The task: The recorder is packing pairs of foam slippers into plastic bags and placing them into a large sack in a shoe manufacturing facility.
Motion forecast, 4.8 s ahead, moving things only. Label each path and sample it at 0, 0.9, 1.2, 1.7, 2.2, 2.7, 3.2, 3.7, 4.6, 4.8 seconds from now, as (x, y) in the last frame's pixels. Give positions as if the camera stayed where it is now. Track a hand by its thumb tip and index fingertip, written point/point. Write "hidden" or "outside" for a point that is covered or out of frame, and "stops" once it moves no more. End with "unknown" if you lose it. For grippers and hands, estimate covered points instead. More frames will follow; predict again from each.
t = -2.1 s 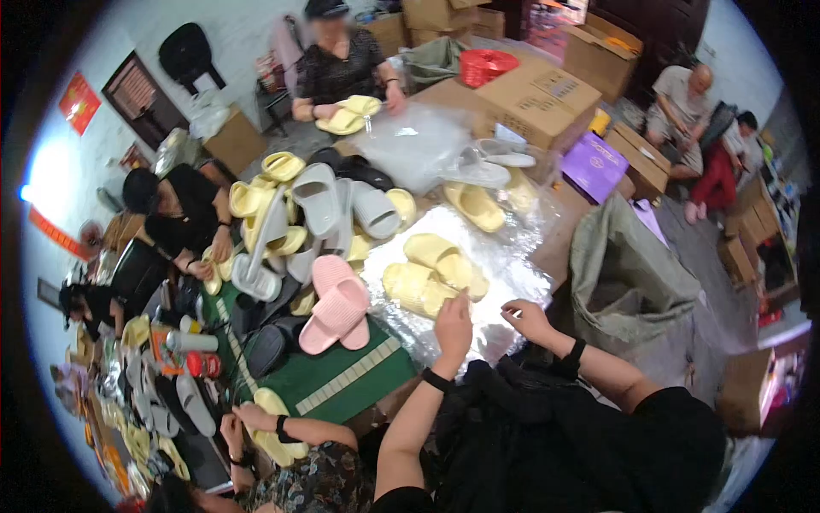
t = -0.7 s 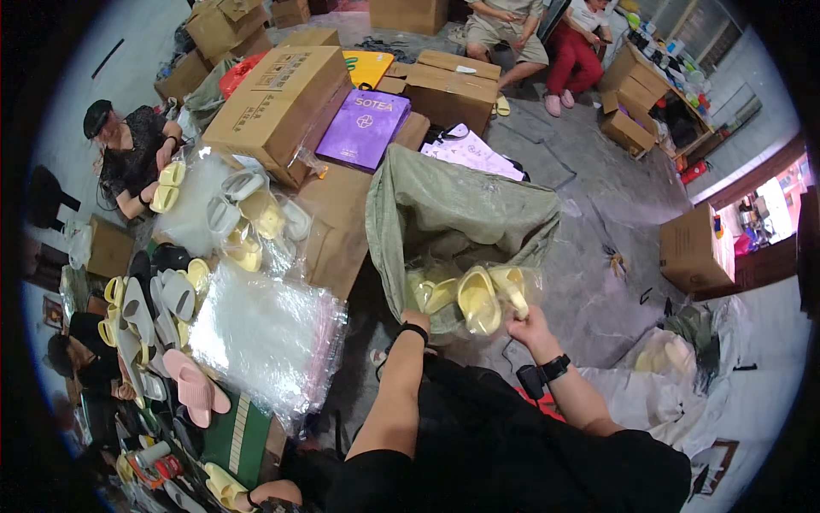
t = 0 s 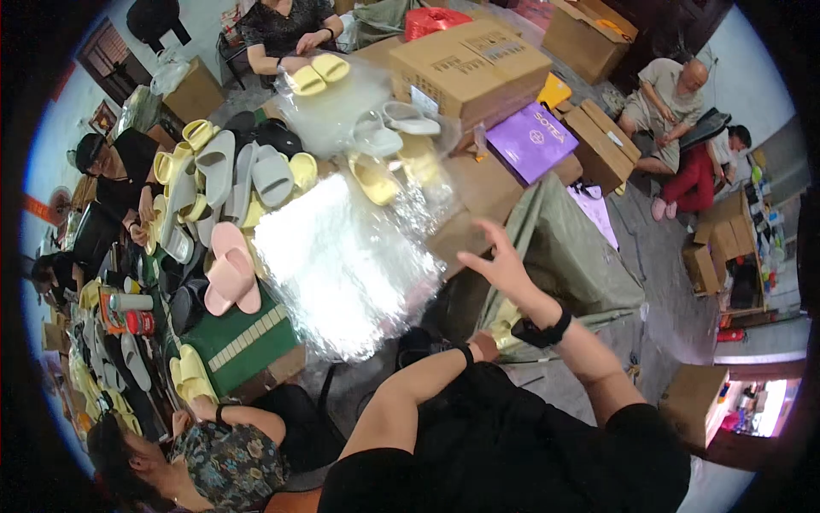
bunch of bagged yellow and grey slippers: (393, 151) (402, 152) (398, 142) (547, 281) (542, 288) hidden hidden hidden hidden hidden
bagged pair of grey slippers: hidden hidden hidden (396, 173) (396, 173) (396, 173) (409, 158) (569, 264) (493, 299) (499, 303)
large green woven sack: (557, 269) (550, 267) (553, 261) (545, 223) (559, 271) (552, 264) (560, 264) (541, 232) (554, 279) (550, 278)
left hand: (488, 356)/(484, 356) (489, 344)/(488, 341) (487, 338)/(482, 337) (485, 329)/(485, 325) (488, 350)/(499, 356) (482, 342)/(488, 343) (487, 337)/(484, 335) (481, 335)/(480, 332) stops
right hand: (464, 256)/(477, 222) (438, 168)/(434, 172) (445, 149)/(434, 150) (598, 295)/(590, 288) (550, 301)/(544, 292) (477, 250)/(477, 235) (442, 129)/(432, 116) (659, 285)/(645, 230) (521, 330)/(523, 316) (506, 350)/(510, 342)

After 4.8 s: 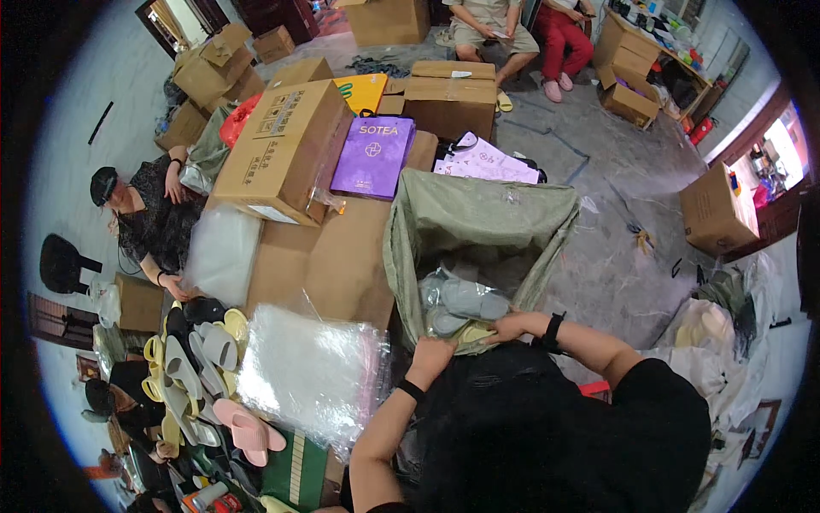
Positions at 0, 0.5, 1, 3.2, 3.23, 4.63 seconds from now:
pair of pink slippers: (249, 430) (249, 430) (249, 430) (309, 361) (309, 360) (283, 334)
large green woven sack: (477, 254) (483, 252) (471, 254) (395, 262) stops
left hand: (447, 348)/(452, 345) (465, 330)/(465, 328) (424, 352)/(420, 330) (344, 380)/(334, 371) (348, 380)/(340, 372) (356, 386)/(336, 380)
right hand: (483, 342)/(489, 328) (496, 329)/(515, 328) (481, 318)/(484, 310) (303, 367)/(300, 334) (303, 366)/(299, 335) (290, 345)/(283, 340)

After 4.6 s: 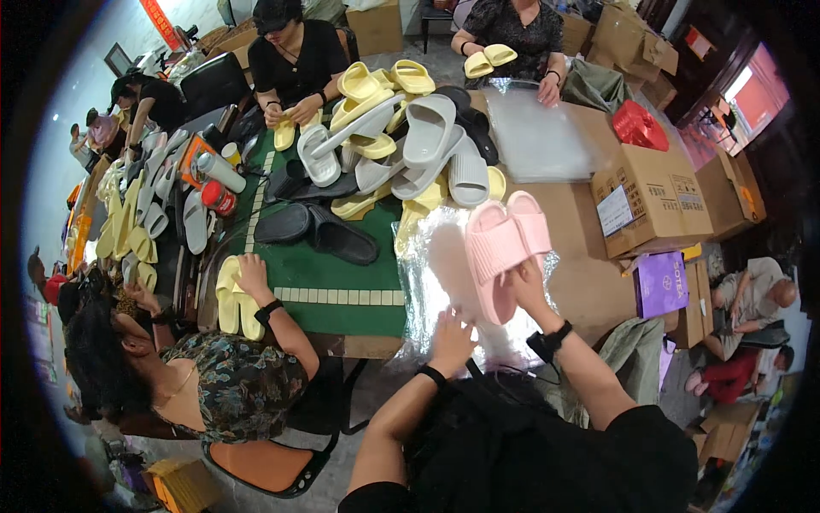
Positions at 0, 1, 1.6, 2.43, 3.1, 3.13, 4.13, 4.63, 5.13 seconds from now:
pair of pink slippers: (505, 250) (534, 354) (516, 289) (514, 264) (567, 220) (576, 216) (565, 229) stops
pair of yellow slippers: (238, 299) (238, 299) (238, 299) (238, 299) (381, 253) (387, 250) (400, 235) (464, 251) (486, 261)
clear plastic bag: hidden (474, 282) (506, 292) (515, 273) (566, 233) (575, 229) (568, 242) stops
left hand: (478, 343)/(475, 321) (474, 328)/(483, 304) (519, 358)/(537, 338) (515, 331)/(517, 314) (459, 296)/(450, 279) (434, 283)/(415, 267) (404, 234)/(403, 227) (451, 245)/(459, 246) (504, 284)/(494, 272)
right hand: (512, 271)/(511, 260) (542, 357)/(538, 358) (515, 313)/(520, 304) (529, 314)/(529, 309) (586, 269)/(576, 268) (591, 263)/(579, 260) (485, 322)/(480, 305) (445, 318)/(439, 306) (492, 349)/(488, 336)

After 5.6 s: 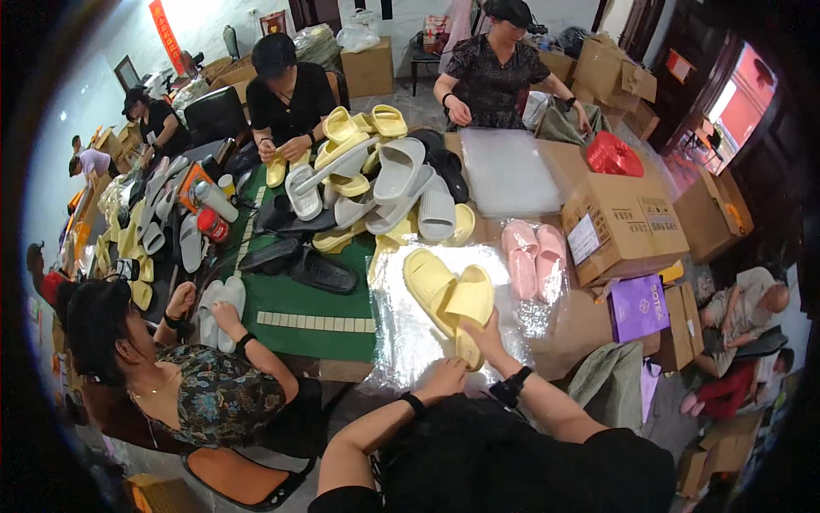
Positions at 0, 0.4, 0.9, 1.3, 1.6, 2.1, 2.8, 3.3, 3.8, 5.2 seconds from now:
pair of yellow slippers: (452, 301) (456, 282) (450, 270) (439, 270) (444, 265) (443, 287) (471, 367) (473, 353) (481, 336) (418, 279)
clear plastic bag: hidden hidden hidden hidden hidden hidden hidden (436, 302) (431, 309) (413, 252)
left hand: (465, 376)/(467, 366) (448, 374)/(464, 359) (457, 377)/(463, 369) (451, 371)/(454, 364) (454, 370)/(455, 362) (453, 366)/(448, 351) (426, 339)/(428, 323) (420, 327)/(416, 307) (437, 335)/(436, 312) (417, 339)/(425, 317)
right hand: (467, 323)/(488, 303) (496, 295)/(501, 272) (492, 266)/(490, 246) (466, 275)/(469, 261) (443, 294)/(443, 281) (466, 301)/(467, 291) (496, 370)/(483, 369) (488, 352)/(481, 342) (473, 355)/(471, 340) (428, 321)/(437, 296)

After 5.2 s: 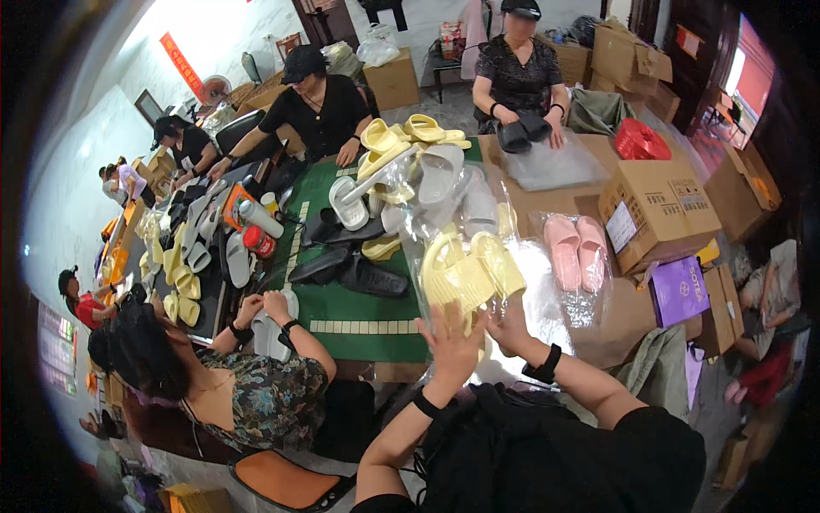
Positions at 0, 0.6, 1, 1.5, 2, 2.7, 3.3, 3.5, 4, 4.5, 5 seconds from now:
pair of yellow slippers: (470, 276) (475, 275) (496, 262) (500, 283) (516, 297) (585, 229) stops
pair of grey slippers: (274, 323) (274, 323) (274, 323) (274, 323) (274, 323) (274, 323) (427, 301) (446, 294) (445, 290) (477, 297) (487, 305)
clear plastic bag: (464, 250) (475, 260) (491, 275) (499, 292) (509, 298) (584, 236) stops
left hand: (473, 332)/(480, 310) (452, 329)/(450, 305) (494, 368)/(486, 344) (488, 350)/(498, 327) (514, 345)/(522, 321) (486, 367)/(492, 354) (429, 307)/(403, 286) (446, 295)/(432, 280) (444, 286)/(446, 278) (494, 314)/(487, 301) (505, 374)/(506, 362)
right hand: (483, 315)/(490, 291) (478, 305)/(481, 290) (485, 278)/(495, 264) (542, 332)/(557, 293) (541, 326)/(528, 296) (535, 328)/(532, 313) (512, 365)/(505, 351) (513, 367)/(507, 349) (509, 369)/(504, 349) (508, 371)/(502, 355) (513, 369)/(514, 360)

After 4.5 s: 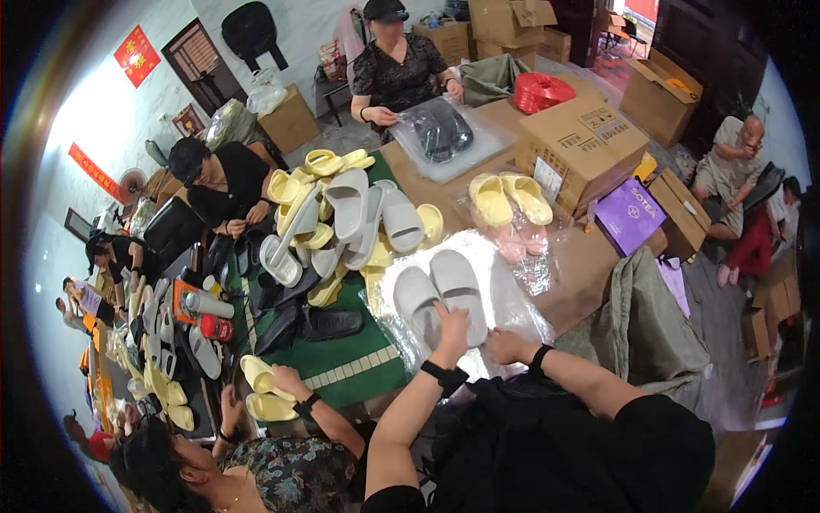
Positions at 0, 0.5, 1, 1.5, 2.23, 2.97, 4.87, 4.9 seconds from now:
pair of grey slippers: (439, 301) (453, 305) (456, 295) (522, 304) (530, 320) (507, 272) (466, 296) (467, 297)
clear plastic bag: hidden hidden (470, 306) (449, 307) (450, 297) (468, 262) (472, 302) (472, 303)
left hand: (460, 312)/(451, 301) (496, 362)/(492, 351) (494, 368)/(498, 358) (493, 350)/(492, 326) (488, 318)/(482, 304) (506, 322)/(508, 296) (478, 323)/(467, 298) (482, 324)/(472, 299)
right hand: (497, 358)/(485, 345) (500, 355)/(499, 346) (448, 307)/(448, 295) (531, 300)/(520, 298) (550, 321)/(542, 321) (517, 303)/(514, 280) (506, 352)/(479, 302) (505, 342)/(483, 297)

